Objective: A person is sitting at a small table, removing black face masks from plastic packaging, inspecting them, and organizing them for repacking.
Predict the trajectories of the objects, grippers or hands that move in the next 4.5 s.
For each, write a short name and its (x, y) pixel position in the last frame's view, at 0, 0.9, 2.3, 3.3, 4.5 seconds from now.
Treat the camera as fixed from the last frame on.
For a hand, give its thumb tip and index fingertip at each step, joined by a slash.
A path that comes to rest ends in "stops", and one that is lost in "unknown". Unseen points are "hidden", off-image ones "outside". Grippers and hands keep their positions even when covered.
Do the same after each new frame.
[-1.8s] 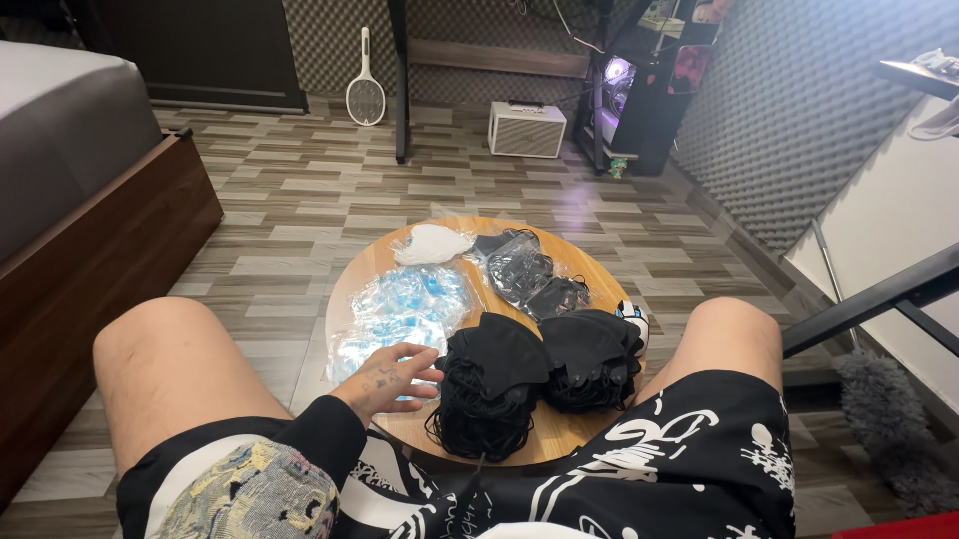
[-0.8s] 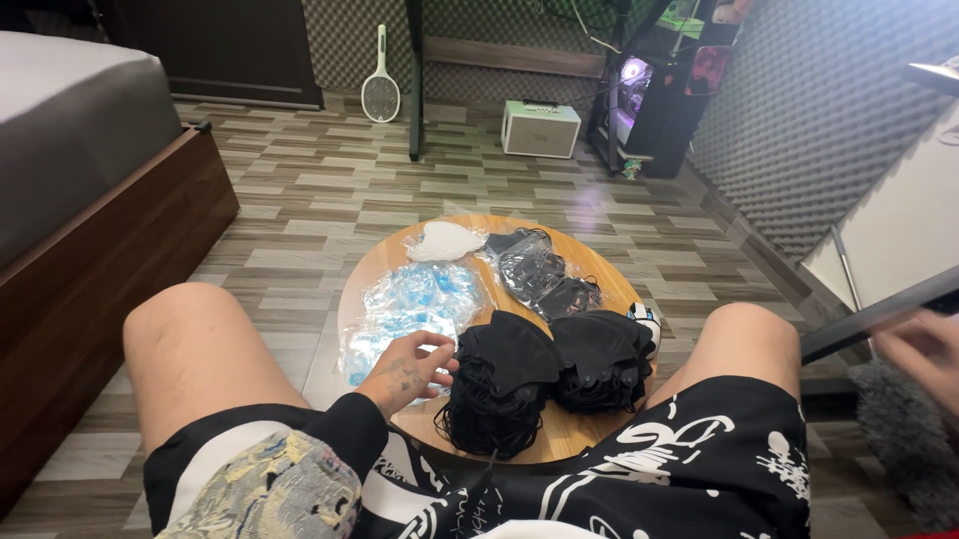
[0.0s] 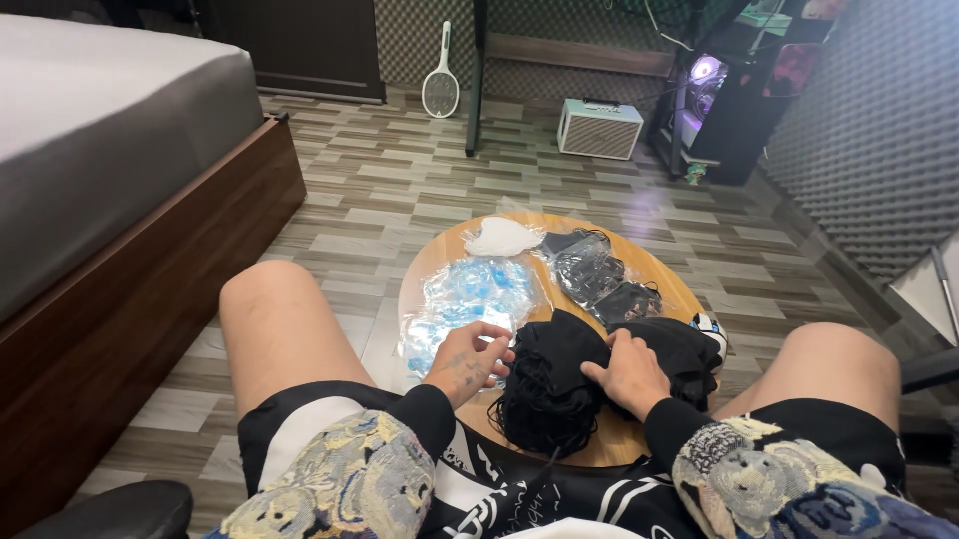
black face mask bunch: (569, 350) (545, 355) (519, 339) (523, 323) (560, 364)
left hand: (506, 341)/(509, 339) (559, 340)/(551, 338) (524, 339)/(510, 333) (513, 312)/(509, 304) (533, 307)/(540, 297)
right hand: (585, 365)/(613, 344) (570, 343)/(562, 331) (597, 367)/(616, 348) (615, 355)/(605, 348) (590, 332)/(574, 337)

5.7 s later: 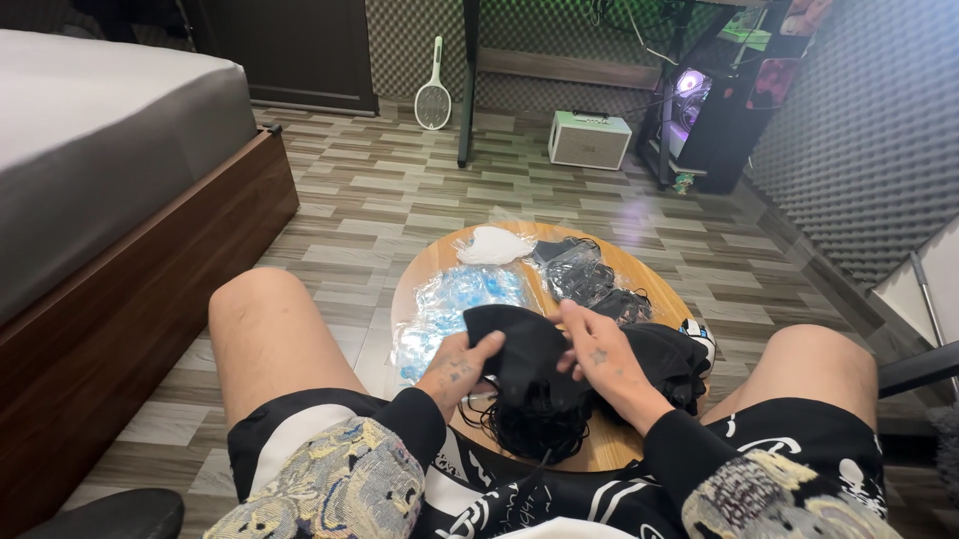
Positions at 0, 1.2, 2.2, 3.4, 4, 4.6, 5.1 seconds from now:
black face mask bunch: (518, 347) (504, 343) (502, 338) (532, 359) (541, 365) (542, 363) (499, 336)
black face mask: hidden (562, 370) (587, 339) hidden hidden hidden hidden
left hand: (512, 326)/(507, 342) (490, 326)/(483, 338) (487, 323)/(480, 335) (516, 300)/(545, 346) (508, 308)/(521, 312) (543, 337)/(550, 349) (483, 321)/(482, 335)
right hand: (563, 301)/(545, 322) (576, 374)/(595, 356) (619, 317)/(613, 306) (558, 345)/(561, 323) (567, 327)/(556, 330) (557, 325)/(547, 331) (574, 341)/(576, 343)

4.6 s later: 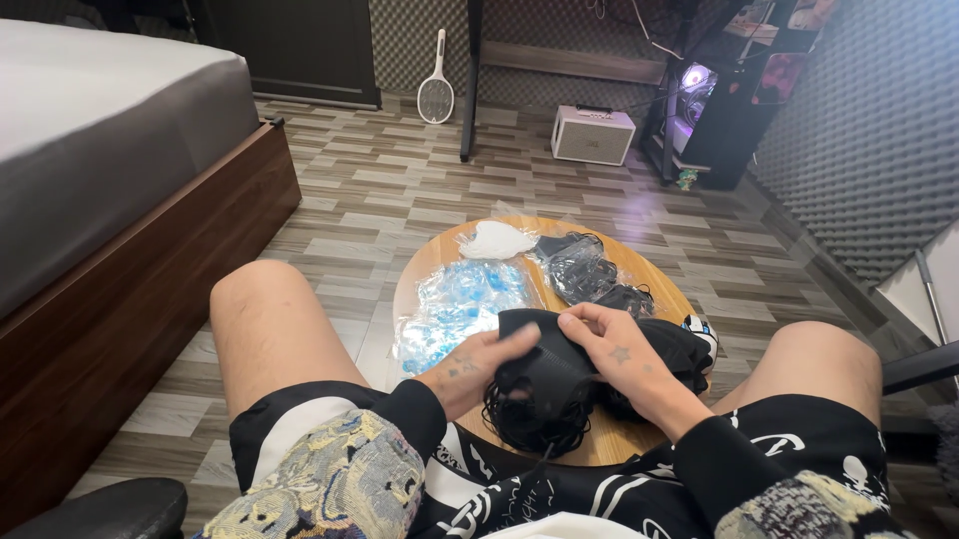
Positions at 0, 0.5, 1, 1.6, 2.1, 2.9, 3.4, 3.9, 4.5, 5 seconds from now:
black face mask bunch: (544, 356) (501, 330) (504, 330) (500, 325) (504, 323) (540, 355) (548, 353) (552, 356) (535, 340) (518, 327)
black face mask: hidden (556, 362) (556, 362) (568, 368) (580, 370) hidden hidden hidden hidden hidden
left hand: (545, 330)/(553, 343) (485, 315)/(485, 329) (487, 315)/(485, 327) (480, 312)/(480, 326) (489, 312)/(491, 324) (542, 317)/(548, 341) (509, 296)/(520, 296) (513, 303)/(522, 305) (528, 328)/(530, 345) (512, 314)/(507, 329)
right hand: (559, 318)/(549, 325) (576, 335)/(578, 338) (570, 372)/(579, 339) (591, 355)/(591, 346) (600, 339)/(590, 331) (558, 325)/(564, 314) (576, 316)/(562, 316) (577, 318)/(562, 315) (588, 298)/(563, 312) (574, 379)/(592, 352)

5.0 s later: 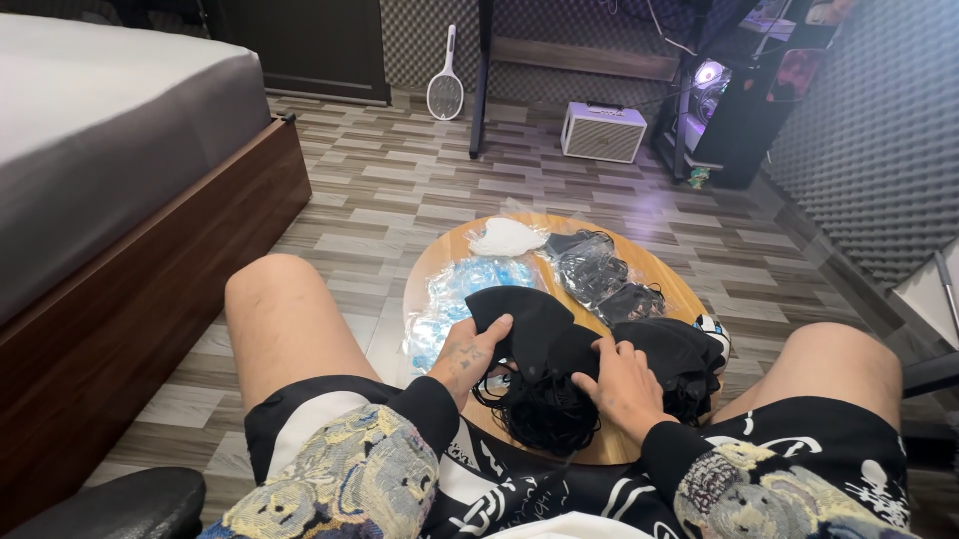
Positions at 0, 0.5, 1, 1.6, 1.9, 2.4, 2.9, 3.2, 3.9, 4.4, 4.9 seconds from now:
black face mask bunch: (523, 323) (525, 325) (523, 327) (523, 327) (519, 324) (513, 316) (529, 311) (536, 322) (552, 344) (552, 348) (533, 332)
black face mask: (575, 356) (575, 356) (578, 355) (577, 360) (579, 369) (608, 338) (551, 349) (551, 346) hidden hidden hidden
left hand: (517, 310)/(512, 325) (516, 316)/(511, 330) (514, 317)/(510, 331) (513, 318)/(508, 332) (512, 316)/(506, 329) (501, 306)/(501, 325) (542, 312)/(539, 327) (550, 319)/(551, 331) (515, 286)/(516, 283) (515, 289)/(526, 291) (524, 316)/(523, 331)
right hand: (578, 376)/(597, 350) (580, 382)/(601, 341) (584, 384)/(601, 366) (586, 380)/(606, 370) (564, 357)/(593, 376) (631, 330)/(628, 322) (580, 325)/(581, 316) (576, 319)/(585, 318) (579, 313)/(574, 310) (570, 316)/(556, 313) (588, 307)/(573, 318)

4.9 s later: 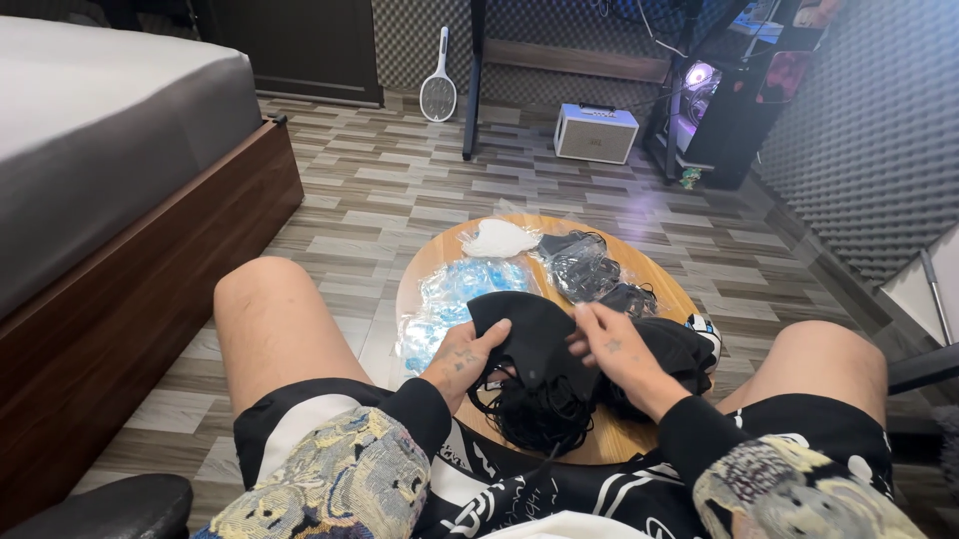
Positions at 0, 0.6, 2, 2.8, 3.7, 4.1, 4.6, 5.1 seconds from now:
black face mask bunch: (526, 332) (532, 335) (528, 334) (518, 316) (544, 340) (552, 344) (557, 353) (549, 349)
black face mask: hidden hidden (584, 341) (562, 381) hidden hidden hidden hidden
left hand: (516, 317)/(516, 331) (517, 324)/(518, 337) (518, 321)/(519, 336) (509, 302)/(508, 319) (535, 304)/(541, 319) (511, 289)/(524, 287) (518, 299)/(524, 302) (546, 330)/(546, 357)
right hand: (580, 306)/(565, 318) (567, 374)/(589, 338) (569, 362)/(599, 336) (566, 352)/(561, 365) (555, 297)/(558, 298) (568, 307)/(555, 317) (563, 314)/(557, 337) (553, 298)/(548, 317)

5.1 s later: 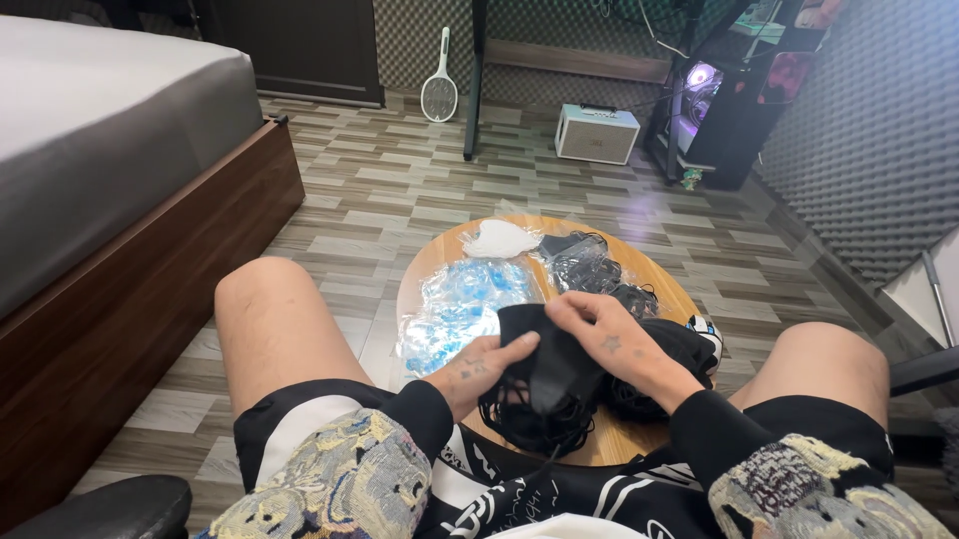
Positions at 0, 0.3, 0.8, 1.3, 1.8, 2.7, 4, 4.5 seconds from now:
black face mask bunch: (547, 353) (510, 323) (512, 327) (512, 330) (512, 328) (533, 332) (549, 346) (545, 350)
black face mask: hidden (567, 360) (567, 360) (583, 356) (595, 336) (548, 338) hidden hidden
left hand: (544, 335)/(544, 362) (486, 309)/(486, 328) (492, 314)/(488, 331) (494, 315)/(491, 330) (492, 312)/(487, 330) (530, 315)/(540, 332) (507, 288)/(520, 289) (555, 326)/(552, 345)
right hand: (551, 302)/(546, 321) (579, 347)/(580, 341) (587, 373)/(607, 346) (594, 370)/(611, 351) (625, 326)/(619, 320) (565, 318)/(571, 300) (560, 308)/(548, 327) (551, 309)/(542, 317)

